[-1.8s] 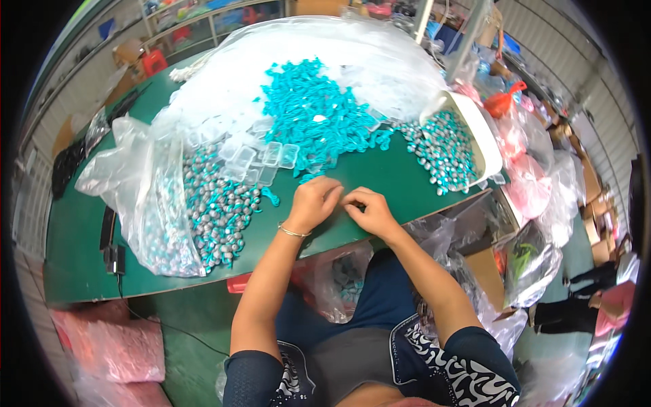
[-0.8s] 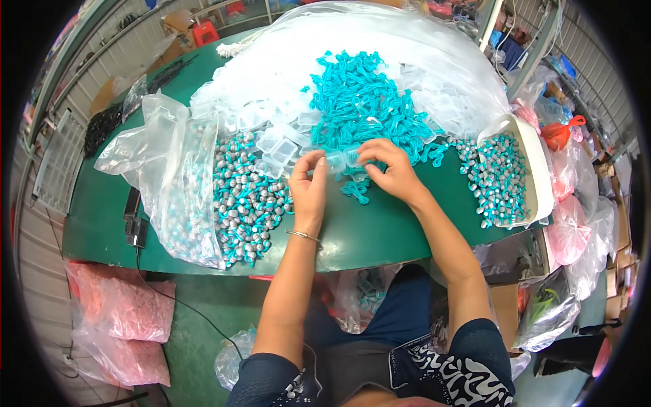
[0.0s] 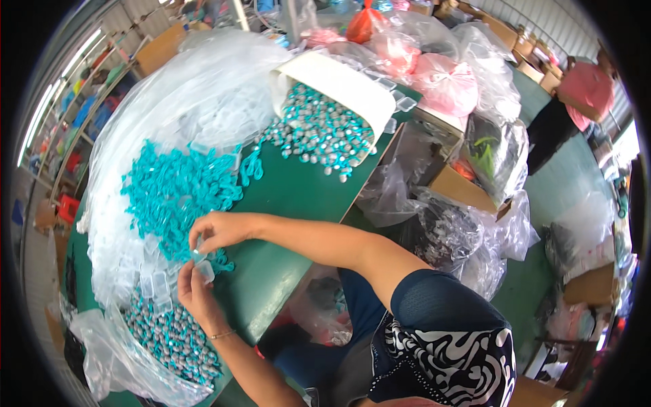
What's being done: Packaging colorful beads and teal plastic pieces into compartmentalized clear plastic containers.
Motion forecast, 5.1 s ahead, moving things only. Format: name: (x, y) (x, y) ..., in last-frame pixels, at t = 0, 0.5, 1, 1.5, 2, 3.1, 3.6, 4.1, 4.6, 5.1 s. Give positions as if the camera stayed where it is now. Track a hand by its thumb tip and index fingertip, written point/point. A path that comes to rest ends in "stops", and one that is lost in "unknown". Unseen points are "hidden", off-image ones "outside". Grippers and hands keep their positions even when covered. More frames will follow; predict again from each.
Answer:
clear hinged plastic container: (201, 267) (204, 263) (212, 272) (226, 274) (241, 278) (241, 285) stops
left hand: (194, 270)/(191, 262) (195, 268)/(192, 261) (212, 273)/(206, 271) (223, 274)/(217, 271) (247, 281)/(240, 276) (253, 284)/(244, 278) (256, 284)/(243, 270) (256, 282)/(245, 269) (255, 282)/(242, 268) (253, 281)/(239, 268)
right hand: (203, 255)/(196, 252) (204, 252)/(193, 250) (213, 259)/(199, 258) (219, 258)/(207, 258) (221, 255)/(209, 254) stops

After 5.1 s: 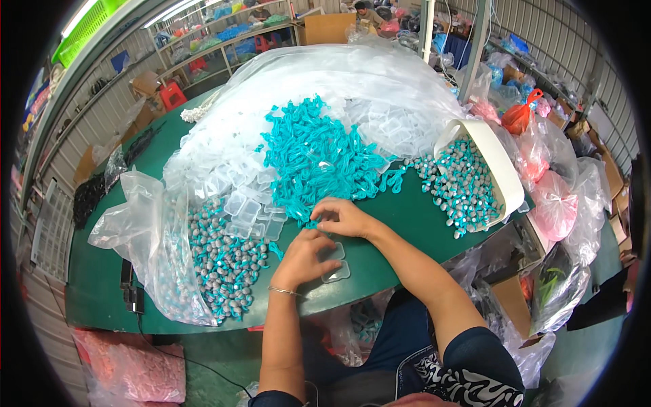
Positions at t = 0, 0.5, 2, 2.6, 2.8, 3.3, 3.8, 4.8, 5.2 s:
left hand: (335, 266)/(332, 248) (324, 236)/(321, 224) (314, 201)/(314, 198) (298, 200)/(299, 196) (303, 198)/(304, 195) (311, 206)/(311, 202) (317, 207)/(316, 205) stops
right hand: (321, 228)/(314, 220) (317, 227)/(312, 219) (323, 224)/(318, 217) (312, 220)/(310, 213) (315, 209)/(314, 209) (320, 213)/(320, 211) (324, 216)/(326, 214) stops

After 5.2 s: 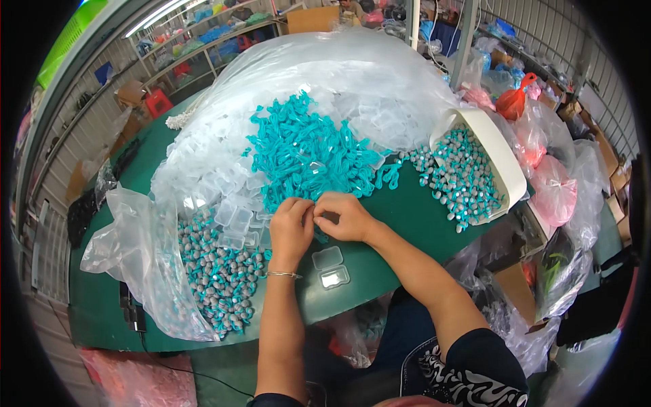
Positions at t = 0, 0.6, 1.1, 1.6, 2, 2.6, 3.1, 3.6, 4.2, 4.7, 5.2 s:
clear hinged plastic container: hidden hidden hidden hidden hidden (374, 189) (359, 218) (350, 219) stops
clear hinged plastic container: hidden hidden hidden (380, 138) (379, 139) (399, 190) (392, 211) (383, 224) (377, 223) stops
left hand: (310, 208)/(310, 205) (309, 209)/(310, 206) (310, 204)/(310, 202) (319, 205)/(318, 202) (319, 205)/(318, 203) (334, 218)/(333, 206) (345, 228)/(347, 225) (339, 229)/(339, 228) stops
right hand: (317, 220)/(320, 216) (316, 219)/(319, 215) (328, 205)/(329, 201) (379, 144)/(377, 128) (379, 144)/(375, 130) (408, 191)/(403, 184) (398, 210)/(400, 201) (384, 227)/(400, 215) (379, 226)/(395, 213) (376, 227)/(391, 216) (376, 228)/(389, 218)

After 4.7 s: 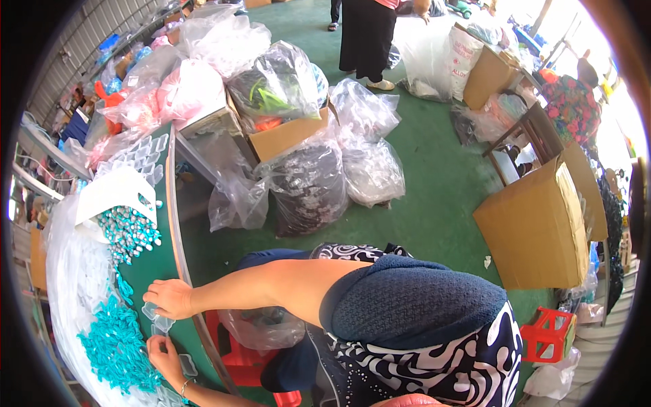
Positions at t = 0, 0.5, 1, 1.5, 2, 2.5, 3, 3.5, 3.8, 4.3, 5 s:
clear hinged plastic container: (159, 331) (159, 331) (159, 331) (159, 331) (159, 331) (161, 327) (164, 324) (169, 324) (171, 322) (170, 327) (176, 326)
left hand: (166, 341)/(164, 341) (167, 341)/(165, 341) (167, 341)/(164, 341) (167, 342)/(164, 342) (167, 341)/(165, 341) (171, 336)/(170, 338) (175, 338)/(173, 339) (166, 333)/(160, 329) (166, 333)/(166, 333) (167, 332)/(159, 328) (181, 330)/(176, 335)
right hand: (161, 314)/(150, 300) (161, 314)/(152, 302) (162, 314)/(155, 304) (164, 318)/(157, 306) (166, 319)/(160, 308) (168, 305)/(160, 297) (165, 297)/(163, 297) (166, 295)/(163, 296) (165, 287)/(164, 285) (177, 286)/(167, 288) (185, 313)/(179, 312)

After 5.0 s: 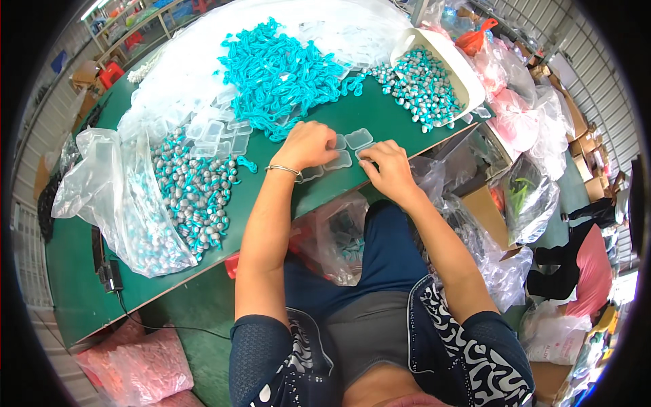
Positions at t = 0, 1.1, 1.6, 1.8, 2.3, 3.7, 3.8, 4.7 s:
clear hinged plastic container: (337, 151) (345, 145) (342, 145) (343, 144) (277, 190) stops
clear hinged plastic container: (363, 146) (371, 144) (305, 174) stops
left hand: (334, 156)/(325, 150) (332, 159)/(341, 136) (329, 160)/(339, 136) (331, 160)/(340, 134) (317, 172)/(315, 143) (276, 199)/(261, 184) (261, 182)/(251, 171) (205, 135)/(201, 110)
right hand: (363, 163)/(363, 157) (358, 131)/(357, 127) (355, 133)/(355, 127) (355, 132)/(356, 126) (367, 136)/(366, 129) (322, 143)/(320, 132) (329, 136)/(326, 129) (312, 148)/(309, 144)

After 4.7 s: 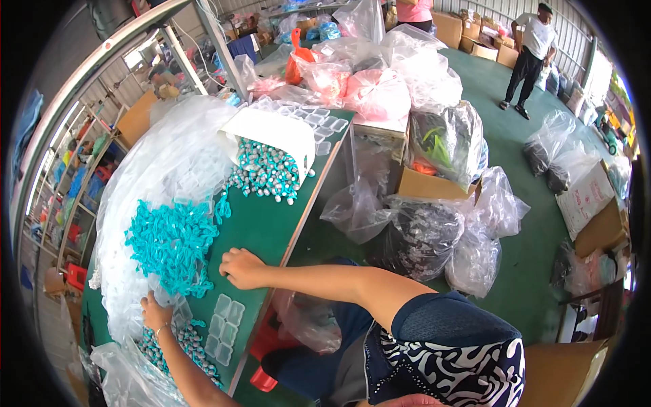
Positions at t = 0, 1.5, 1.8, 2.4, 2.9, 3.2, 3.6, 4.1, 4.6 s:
clear hinged plastic container: hidden hidden hidden (209, 269) (226, 271) (223, 275) (239, 267) (236, 280) (231, 297)
stack of clear plastic containers: hidden (155, 290) (140, 300) (189, 259) (191, 273) (213, 317) (223, 323) (216, 323) (218, 306)
left hand: (167, 309)/(151, 293) (163, 299)/(149, 290) (149, 294)/(133, 294) (192, 256)/(180, 253) (192, 270)/(187, 267) (211, 316)/(203, 308) (222, 324)/(214, 315) (211, 329)/(210, 317) (212, 314)/(218, 302)
right hand: (231, 277)/(227, 276) (234, 273)/(231, 274) (233, 273)/(231, 274) (224, 261)/(217, 249) (234, 261)/(219, 251) (236, 273)/(227, 272) (249, 259)/(247, 262) (253, 275)/(249, 278) (229, 297)/(206, 289)

